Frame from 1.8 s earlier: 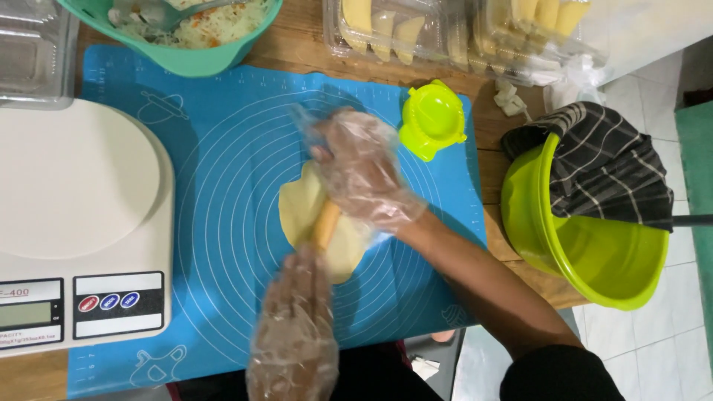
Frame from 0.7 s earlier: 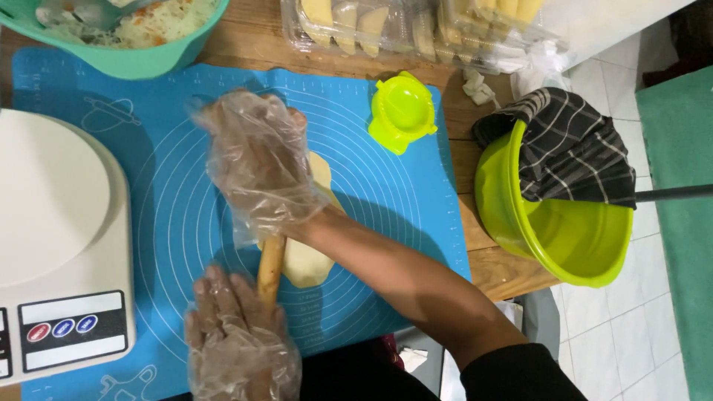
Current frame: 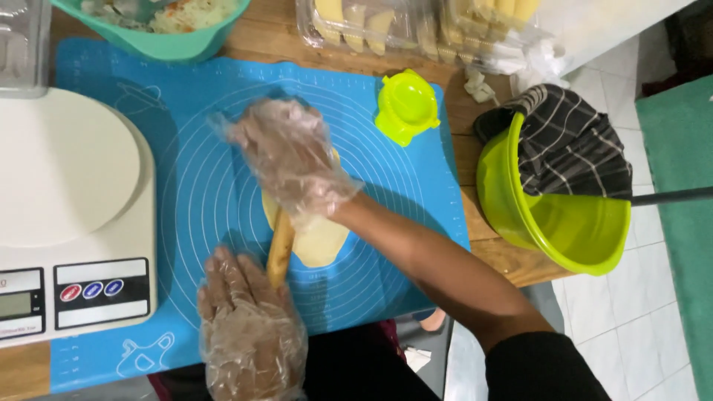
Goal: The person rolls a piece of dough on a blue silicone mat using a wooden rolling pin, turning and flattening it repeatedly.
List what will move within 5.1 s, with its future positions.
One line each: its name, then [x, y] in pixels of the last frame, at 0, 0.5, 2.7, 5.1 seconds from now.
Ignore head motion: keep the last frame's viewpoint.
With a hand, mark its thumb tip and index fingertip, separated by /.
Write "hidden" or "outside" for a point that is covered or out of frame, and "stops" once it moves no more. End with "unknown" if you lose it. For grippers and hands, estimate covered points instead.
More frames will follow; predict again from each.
wooden rolling pin: [286, 217] [283, 204] [348, 225] [354, 188]
left hand: [278, 279]/[237, 252] [271, 278]/[233, 252] [309, 200]/[295, 151] [300, 151]/[279, 162]
right hand: [229, 127]/[251, 142] [241, 113]/[207, 101] [386, 167]/[384, 157] [419, 145]/[399, 142]

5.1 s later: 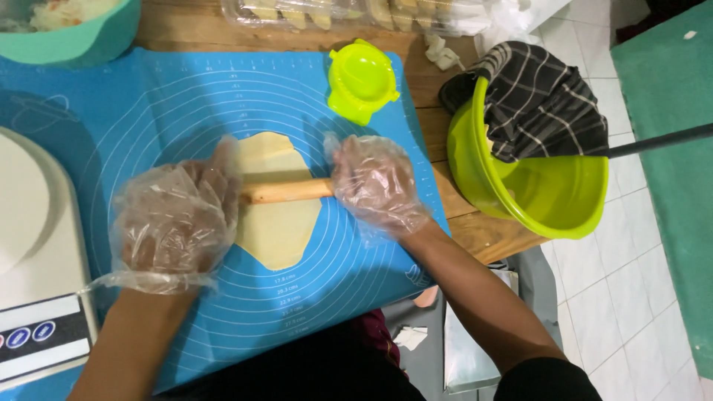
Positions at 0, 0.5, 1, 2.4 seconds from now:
wooden rolling pin: [287, 192] [261, 192] [273, 201] [269, 240]
left hand: [225, 160]/[204, 176] [122, 126]/[152, 105] [202, 130]/[170, 71] [210, 224]/[196, 174]
right hand: [349, 137]/[320, 140] [317, 123]/[287, 117] [312, 128]/[311, 100] [333, 201]/[328, 147]

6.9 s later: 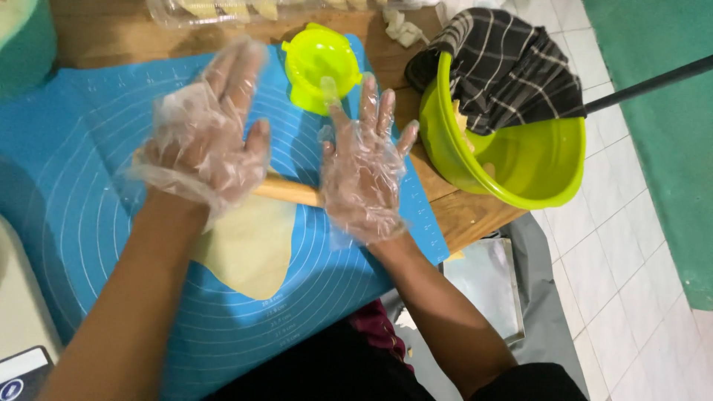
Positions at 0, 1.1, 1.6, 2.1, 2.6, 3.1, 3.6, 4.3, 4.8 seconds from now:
wooden rolling pin: [254, 183] [265, 169] [237, 165] [232, 213] [235, 246] [207, 217] [201, 198] [186, 173] [176, 169]
left hand: [201, 145]/[232, 99] [169, 92]/[216, 101] [189, 160]/[182, 140] [177, 213]/[181, 222] [223, 264]/[152, 220] [151, 224]/[101, 183] [170, 213]/[106, 169] [124, 181]/[71, 134] [106, 173]/[54, 131]
right hand: [323, 134]/[331, 88] [335, 101]/[338, 80] [354, 125]/[302, 131] [306, 180]/[286, 158] [208, 189]/[183, 131] [141, 122]/[129, 48] [140, 124]/[113, 69] [108, 86]/[119, 45] [121, 75]/[128, 36]

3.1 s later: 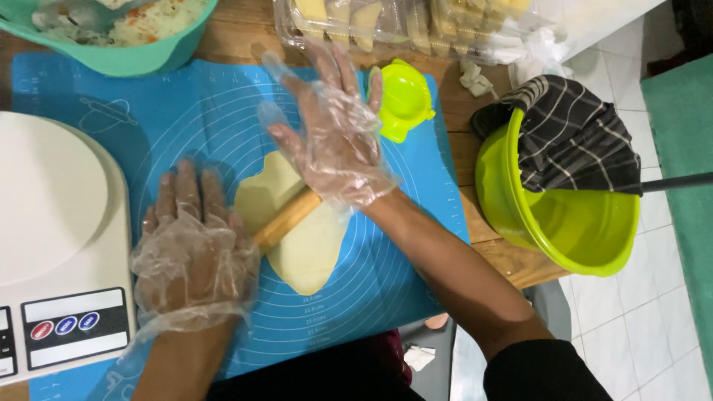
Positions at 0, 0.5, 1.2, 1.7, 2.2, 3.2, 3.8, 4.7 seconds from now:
wooden rolling pin: [287, 217] [287, 200] [274, 172] [263, 167] [250, 156] [288, 119] [426, 184] [421, 179]
flat piece of pale dough: [292, 221] [292, 221] [292, 221] [292, 221] [292, 221] [292, 221] [316, 210] [319, 221]
left hand: [236, 212]/[206, 166] [255, 205]/[216, 156] [218, 168]/[188, 119] [200, 158]/[172, 114] [189, 143]/[166, 92] [219, 199]/[200, 175] [286, 164]/[263, 146] [290, 155]/[315, 163]
right hand: [269, 123]/[270, 60] [264, 124]/[254, 75] [241, 87]/[258, 55] [253, 80]/[268, 49] [225, 37]/[239, 29] [358, 130]/[334, 98] [452, 224]/[449, 221] [429, 203]/[447, 167]

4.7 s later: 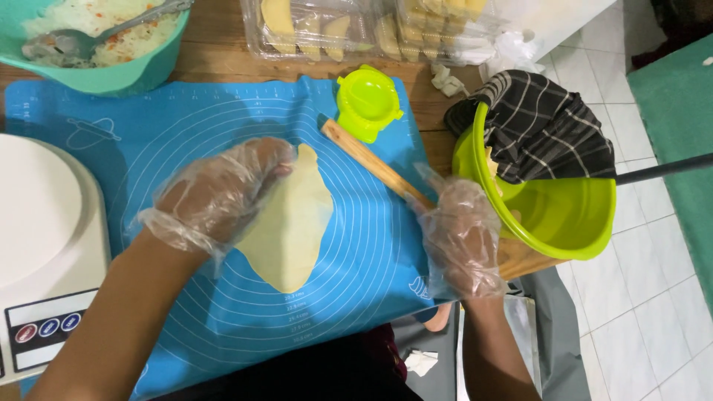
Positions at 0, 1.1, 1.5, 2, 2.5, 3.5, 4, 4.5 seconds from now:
wooden rolling pin: [391, 178] hidden hidden [396, 180] [396, 180] [419, 182] [430, 186] [301, 229]
flat piece of pale dough: [285, 218] [280, 185] [266, 149] [277, 213] [278, 219] [287, 219] [288, 198] [288, 198]
left hand: [265, 163]/[290, 170] [317, 150]/[323, 170] [290, 184]/[246, 182] [258, 287]/[288, 260] [295, 310]/[305, 249] [362, 300]/[354, 231] [366, 269]/[396, 247] [344, 312]/[332, 255]
right hand: [402, 201]/[416, 166] [329, 169]/[331, 149] [333, 161]/[331, 157] [318, 256]/[315, 248] [347, 276]/[338, 245] [418, 175]/[427, 182] [432, 191]/[434, 159] [361, 239]/[325, 206]

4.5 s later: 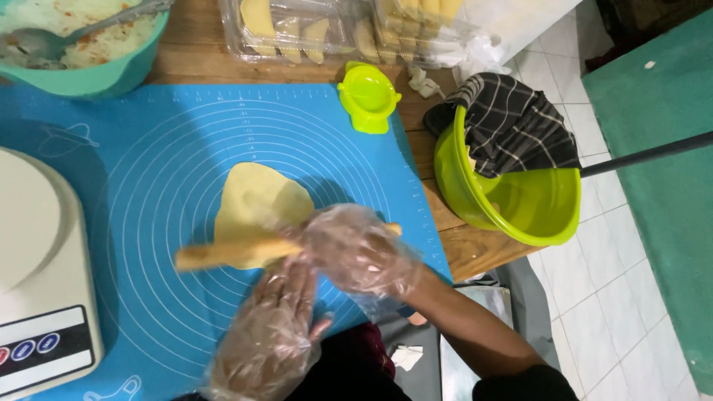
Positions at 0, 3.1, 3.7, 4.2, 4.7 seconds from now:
wooden rolling pin: [287, 246] [281, 199] [271, 219] stops
flat piece of pale dough: [262, 216] [262, 216] [269, 226] [268, 236] [268, 239]
left hand: [332, 325]/[318, 269] [204, 173]/[211, 144] [240, 201]/[251, 186] [253, 200]/[249, 191] [273, 196]/[253, 194]
right hand: [348, 253]/[310, 222] [357, 133]/[313, 114] [326, 186]/[315, 193] [288, 197]/[290, 197] [288, 190]/[290, 201]

